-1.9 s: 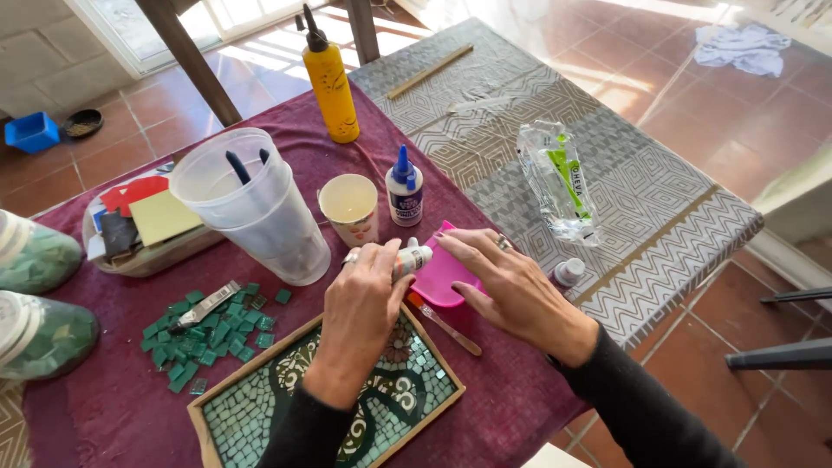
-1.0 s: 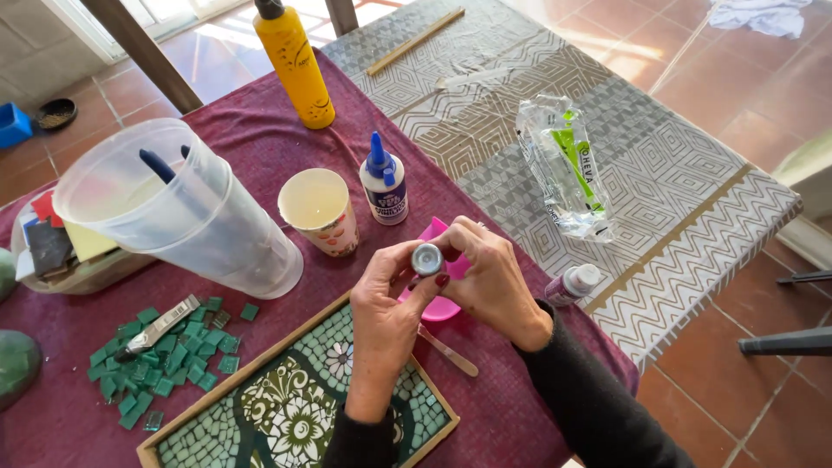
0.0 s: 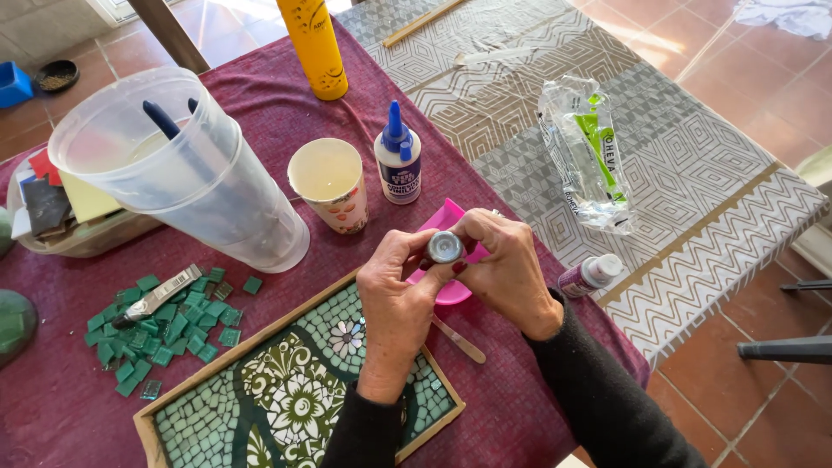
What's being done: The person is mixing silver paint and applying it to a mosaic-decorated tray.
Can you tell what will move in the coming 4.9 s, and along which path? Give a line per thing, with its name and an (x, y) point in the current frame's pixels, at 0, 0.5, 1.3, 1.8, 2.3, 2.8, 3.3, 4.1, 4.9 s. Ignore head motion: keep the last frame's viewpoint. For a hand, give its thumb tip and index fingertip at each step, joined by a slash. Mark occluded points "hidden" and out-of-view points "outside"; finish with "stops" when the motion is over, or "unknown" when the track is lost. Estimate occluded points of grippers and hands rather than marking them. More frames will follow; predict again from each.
small silver paint bottle: (445, 247) (425, 243) (411, 225) (438, 231) (441, 224) (394, 251) (276, 281) (368, 313) (139, 236)
left hand: (467, 262)/(441, 230) (449, 247)/(413, 208) (404, 238)/(395, 220) (441, 269)/(429, 218) (446, 266)/(431, 206) (366, 282)/(366, 236) (279, 309)/(269, 280) (377, 346)/(359, 294) (172, 254)/(133, 236)
right hand: (443, 262)/(450, 250) (434, 259)/(425, 222) (463, 224)/(478, 167) (459, 249)/(473, 168) (449, 252)/(469, 182) (444, 265)/(483, 169) (426, 275)/(411, 230) (391, 331)/(387, 266) (440, 299)/(426, 275)

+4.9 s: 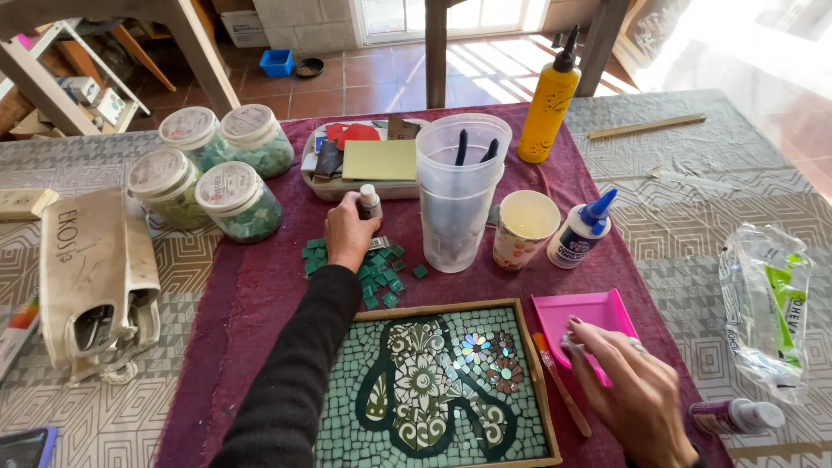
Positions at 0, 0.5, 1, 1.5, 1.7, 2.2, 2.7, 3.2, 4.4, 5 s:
small purple paint bottle with white cap: (734, 416) (662, 380) (560, 327) (419, 251) (384, 233) (325, 200) stops
silver metal paint tube: (377, 243) (367, 243) (207, 208) (161, 212) (189, 211) (365, 241) (552, 320) (592, 375) (624, 303) (630, 316)
small black tube cap: hidden hidden (265, 234) (216, 249) (264, 256) (414, 279) (562, 366) hidden hidden hidden
left hand: (377, 225)/(362, 201) (358, 253)/(361, 249) (246, 211)/(252, 208) (224, 212)/(232, 199) (245, 212)/(248, 202) (389, 252)/(384, 241) (506, 358)/(477, 280) (535, 372)/(562, 352) (612, 318)/(614, 299) (617, 326)/(621, 317)

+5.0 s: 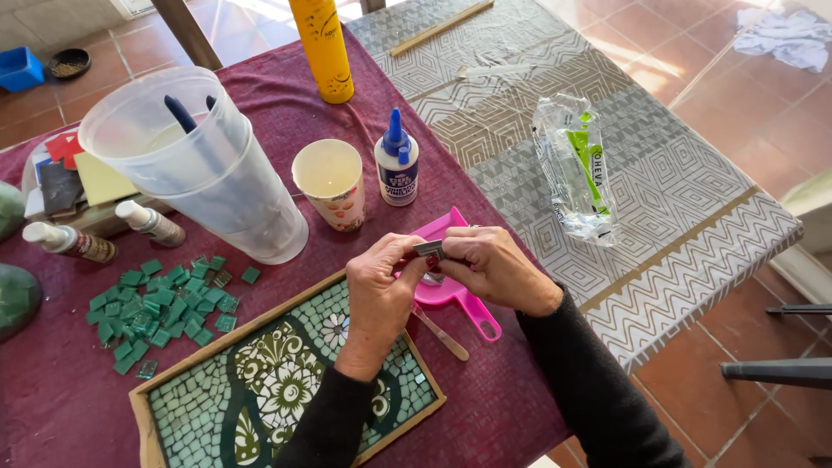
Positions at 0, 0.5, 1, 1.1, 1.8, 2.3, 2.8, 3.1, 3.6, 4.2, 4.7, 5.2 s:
left hand: (436, 257)/(434, 247) (429, 251)/(431, 243) (433, 249)/(435, 248) (433, 249)/(435, 251) (426, 253)/(428, 244) (431, 256)/(432, 249) (426, 261)/(431, 248) (424, 262)/(433, 216) (423, 258)/(429, 234) (435, 253)/(440, 255) (429, 247)/(432, 250) (440, 258)/(434, 238)
right hand: (431, 262)/(455, 273) (431, 259)/(442, 261) (428, 258)/(446, 266) (427, 260)/(443, 266) (436, 256)/(445, 257) (437, 253)/(445, 256) (429, 257)/(442, 256) (426, 260)/(442, 262) (431, 256)/(448, 263) (431, 257)/(440, 261) (430, 254)/(436, 258) (438, 250)/(440, 254)

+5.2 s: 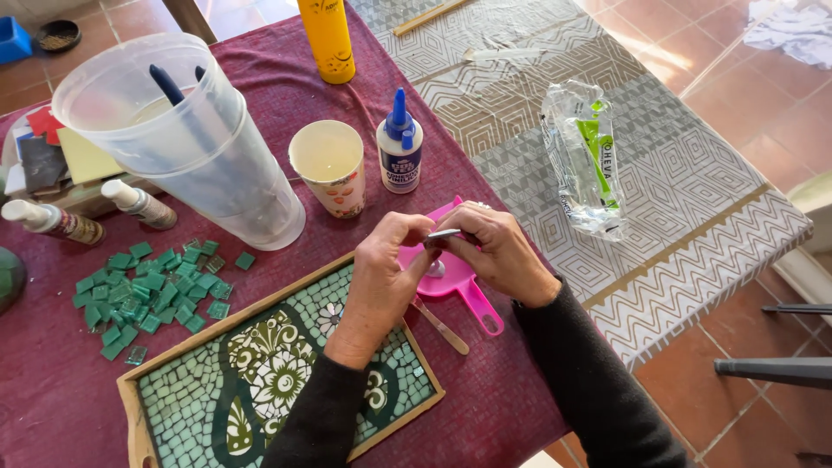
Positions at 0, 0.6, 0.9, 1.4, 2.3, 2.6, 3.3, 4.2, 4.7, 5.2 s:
silver metal paint tube: (442, 237) (432, 258) (426, 255) (431, 258) (437, 258) (449, 256) (436, 257) (401, 240) (394, 233) (396, 233)
paintbrush with orange bristles: (437, 324) (437, 324) (437, 324) (437, 324) (437, 324) (437, 324) (437, 324) (429, 331) (511, 268) (489, 253)
left hand: (443, 246)/(439, 225) (438, 255)/(442, 228) (433, 256)/(434, 230) (426, 256)/(433, 233) (430, 248)/(436, 234) (437, 245)/(441, 232) (428, 259)/(435, 227) (410, 249)/(393, 208) (407, 243)/(373, 202) (408, 241)/(373, 200)
right hand: (442, 237)/(443, 242) (437, 247)/(439, 250) (431, 246)/(433, 245) (443, 252)/(445, 253) (441, 245)/(450, 249) (448, 235)/(453, 245) (452, 257)/(454, 255) (466, 362)/(462, 331) (559, 281)/(543, 268) (535, 262)/(515, 252)

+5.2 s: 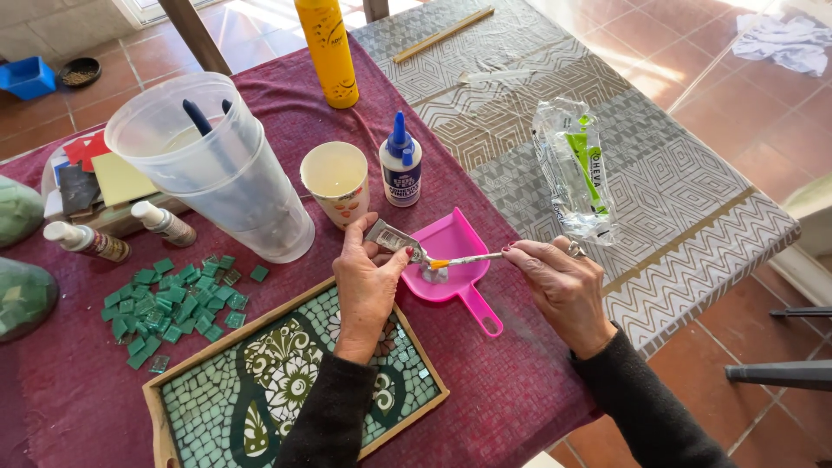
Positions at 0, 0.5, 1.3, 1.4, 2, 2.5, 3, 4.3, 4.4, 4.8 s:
silver metal paint tube: (397, 242) (396, 240) (377, 230) (379, 229) (369, 240) (287, 319) (167, 406) (187, 405) (198, 426) (221, 463)
small black tube cap: hidden hidden hidden hidden (577, 275) (397, 289) (260, 376) (270, 383) (271, 384) (320, 433)
paintbrush with orange bristles: (484, 257) (487, 254) (502, 251) (505, 262) (486, 268) stops
left hand: (408, 249)/(375, 212) (409, 247)/(376, 211) (386, 234)/(355, 206) (385, 235)/(356, 206) (378, 252)/(371, 238) (284, 336)/(286, 297) (177, 412)/(172, 361) (194, 412)/(135, 349) (207, 426)/(137, 357) outside/(174, 402)
right hand: (527, 264)/(508, 255) (529, 262)/(510, 253) (531, 270)/(523, 258) (526, 279)/(521, 266) (560, 284)/(555, 253) (396, 330)/(385, 277) (252, 405)/(236, 380) (243, 368)/(240, 386) (258, 365)/(266, 401) (298, 423)/(332, 450)

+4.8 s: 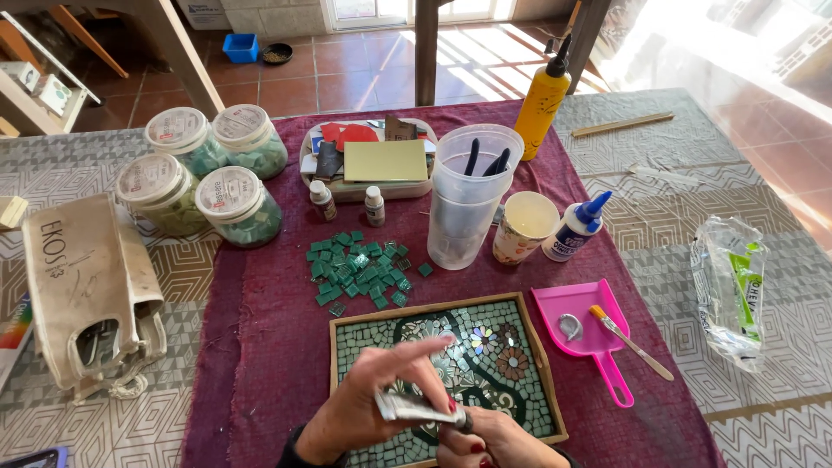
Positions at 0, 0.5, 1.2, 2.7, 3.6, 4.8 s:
silver metal paint tube: (416, 409) (321, 230) stops
small black tube cap: (465, 423) (355, 239) (341, 246) stops
paintbrush with orange bristles: (630, 342) (630, 342) (636, 345) (613, 289) (622, 333) (665, 328)
floral paper cup: (525, 226) (525, 226) (525, 226) (571, 269) (542, 240) (542, 240)
small pink dustpan: (581, 319) (581, 319) (581, 319) (581, 319) (581, 319) (603, 316)
left hand: (442, 415)/(453, 352) (328, 240)/(300, 233) (528, 300)/(498, 258) (573, 289)/(559, 237) (578, 355)/(598, 314) (597, 394)/(600, 391)
right hand: (456, 406)/(482, 440) (534, 321)/(538, 315) (661, 365)/(684, 353) (661, 301)/(648, 292) (645, 341)/(641, 331) (690, 339)/(683, 330)

